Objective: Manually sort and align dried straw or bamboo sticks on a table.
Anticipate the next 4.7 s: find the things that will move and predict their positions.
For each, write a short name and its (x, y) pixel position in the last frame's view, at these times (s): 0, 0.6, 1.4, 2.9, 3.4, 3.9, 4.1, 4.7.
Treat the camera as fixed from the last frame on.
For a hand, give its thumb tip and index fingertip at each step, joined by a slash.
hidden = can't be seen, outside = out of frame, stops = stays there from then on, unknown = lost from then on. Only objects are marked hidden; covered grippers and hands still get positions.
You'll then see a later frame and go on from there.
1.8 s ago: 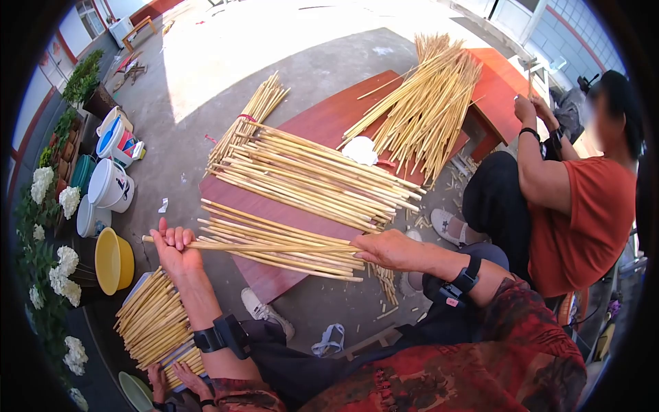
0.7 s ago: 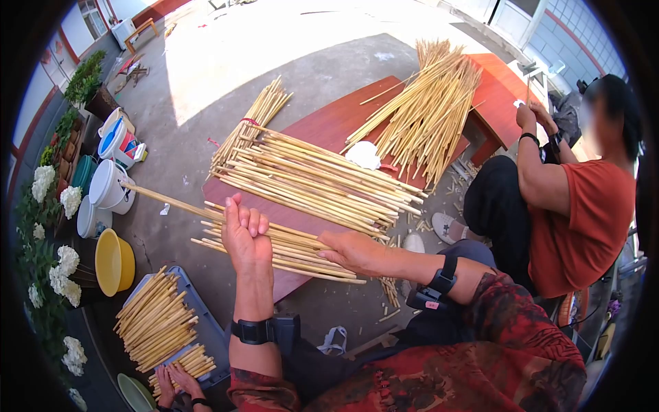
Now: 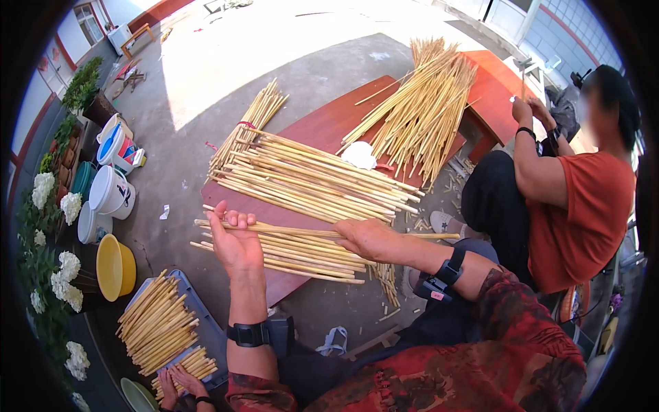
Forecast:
long dried straw stick: (324, 234) (299, 238) (252, 242) (216, 206) (236, 247) (237, 236) (232, 222) (234, 193)
left hand: (214, 211)/(233, 204) (253, 210)/(270, 209) (155, 242)/(164, 234) (257, 211)/(270, 210) (171, 233)/(186, 222) (186, 229)/(200, 216) (217, 221)/(233, 209) (265, 218)/(278, 205)
right hand: (338, 244)/(337, 233) (306, 250)/(310, 239) (369, 226)/(366, 216) (297, 254)/(302, 257) (351, 255)/(358, 249) (349, 253)/(346, 247) (338, 255)/(338, 254) (315, 245)/(322, 254)

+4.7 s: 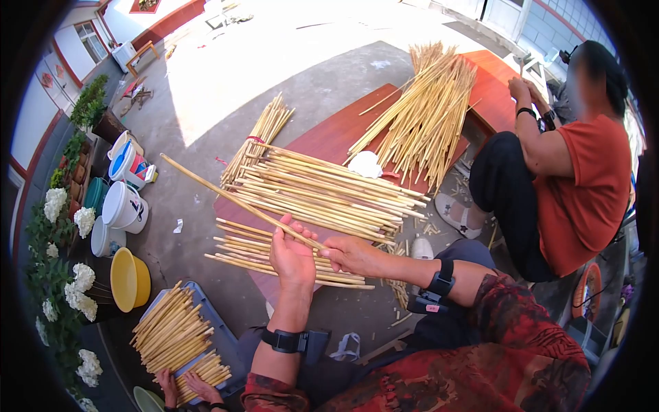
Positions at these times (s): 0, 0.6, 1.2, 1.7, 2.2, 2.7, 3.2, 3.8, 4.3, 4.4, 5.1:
long dried straw stick: (245, 206) (237, 256) (243, 252) (229, 239) (219, 224) (217, 216) (217, 216) (236, 259) (242, 252) (239, 247) (229, 202)
left hand: (276, 228)/(288, 216) (194, 242)/(197, 233) (195, 243)/(208, 232) (222, 236)/(239, 223) (243, 234)/(265, 223) (257, 233)/(270, 219) (247, 231)/(259, 219) (184, 254)/(187, 242) (196, 248)/(204, 236) (214, 242)/(221, 230) (271, 231)/(279, 219)
right hand: (324, 253)/(330, 261) (342, 280)/(351, 282) (349, 267)/(352, 261) (326, 266)/(333, 267) (308, 258)/(315, 266) (301, 253)/(310, 263) (302, 250)/(306, 246) (350, 267)/(354, 267) (349, 260)/(353, 256) (341, 263)/(348, 259) (307, 246)/(312, 248)

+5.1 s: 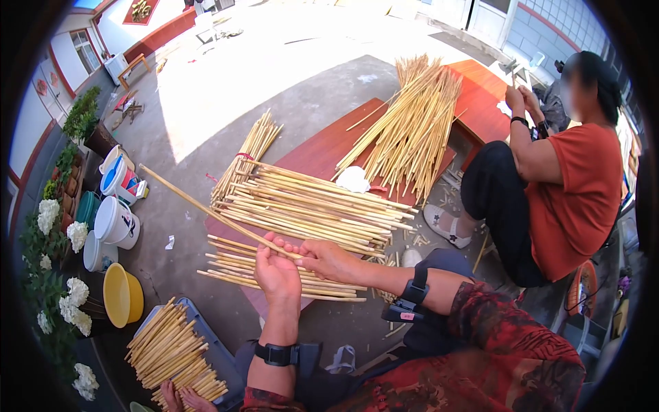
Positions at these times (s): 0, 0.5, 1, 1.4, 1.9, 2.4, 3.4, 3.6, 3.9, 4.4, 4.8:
long dried straw stick: (221, 219) (215, 232) (228, 265) (252, 265) (253, 260) (250, 255) (241, 259) (237, 255) (230, 261) (233, 271) (231, 259)
left hand: (262, 247)/(270, 235) (238, 245)/(253, 238) (193, 249)/(203, 243) (208, 252)/(221, 247) (230, 252)/(242, 248) (242, 242)/(253, 240) (239, 252)/(250, 247) (233, 251)/(243, 245) (207, 257)/(218, 246) (194, 266)/(199, 253) (225, 257)/(224, 242)
right hand: (298, 261)/(303, 263) (295, 274)/(301, 274) (333, 280)/(339, 280) (348, 272)/(350, 263) (345, 263)/(345, 255) (339, 271)/(344, 267) (318, 272)/(323, 268) (313, 275)/(318, 270) (313, 277)/(319, 273) (322, 274)/(325, 271) (316, 271)/(315, 267)

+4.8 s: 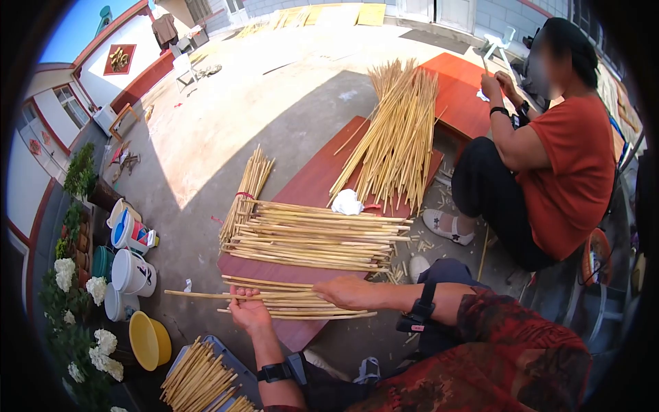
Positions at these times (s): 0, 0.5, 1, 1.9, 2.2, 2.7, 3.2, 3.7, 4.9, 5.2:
long dried straw stick: (243, 297) (238, 283) (234, 287) (251, 287) (245, 285) (239, 287) (256, 302) (250, 272) (245, 293) (254, 298)
left hand: (238, 295)/(236, 282) (278, 281)/(281, 273) (249, 282)/(256, 276) (259, 280)/(267, 275) (267, 278)/(274, 275) (261, 282)/(269, 277) (217, 300)/(226, 288) (275, 278)/(278, 263) (241, 286)/(249, 278) (226, 294)/(236, 283)
right hand: (320, 297)/(319, 293) (310, 297)/(311, 291) (308, 299)/(310, 293) (326, 292)/(327, 288) (321, 293)/(325, 289) (318, 297)/(322, 292) (338, 297)/(339, 291) (328, 291)/(326, 286) (329, 298)/(329, 294) (341, 297)/(339, 291)

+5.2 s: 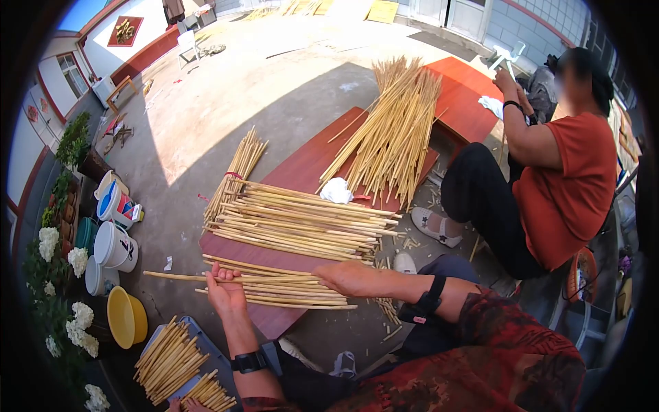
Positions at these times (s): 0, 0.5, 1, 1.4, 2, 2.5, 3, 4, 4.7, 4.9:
long dried straw stick: (233, 279) (228, 269) (209, 245) (229, 229) (222, 253) (219, 268) (221, 243) (247, 264) (259, 274) (262, 273)
left hand: (205, 273)/(216, 262) (250, 268)/(252, 257) (261, 260)/(266, 250) (290, 261)/(286, 246) (249, 266)/(245, 253) (251, 273)/(245, 260) (288, 272)/(284, 258) (192, 284)/(201, 272) (265, 293)/(272, 293) (273, 294)/(280, 295)
right hand: (323, 285)/(321, 279) (312, 282)/(308, 275) (295, 288)/(296, 281) (306, 277)/(296, 262) (307, 288)/(299, 278) (310, 293)/(302, 283) (301, 279)/(295, 270) (333, 269)/(336, 267) (332, 279)/(335, 276) (331, 279)/(333, 276)

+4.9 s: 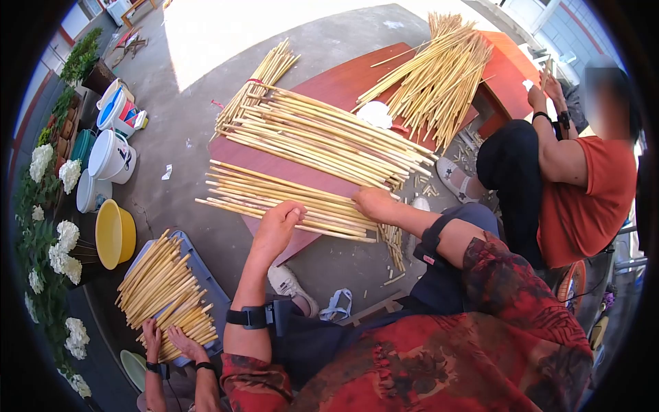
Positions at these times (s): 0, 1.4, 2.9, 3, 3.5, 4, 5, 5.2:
long dried straw stick: hidden (283, 165) (279, 200) (286, 203) (238, 152) (237, 191) (241, 189) (250, 196)
left hand: (294, 209)/(301, 212) (307, 207)/(305, 206) (165, 199)/(171, 192) (160, 206)/(166, 197) (294, 158)/(304, 156) (187, 179)/(197, 169) (206, 173)/(219, 167) (174, 195)/(185, 186)
right hand: (354, 205)/(356, 202) (351, 188)/(351, 185) (387, 197)/(390, 191) (390, 197)/(391, 190) (331, 206)/(340, 212) (357, 200)/(356, 202) (356, 180)/(360, 175) (382, 164)/(385, 159)

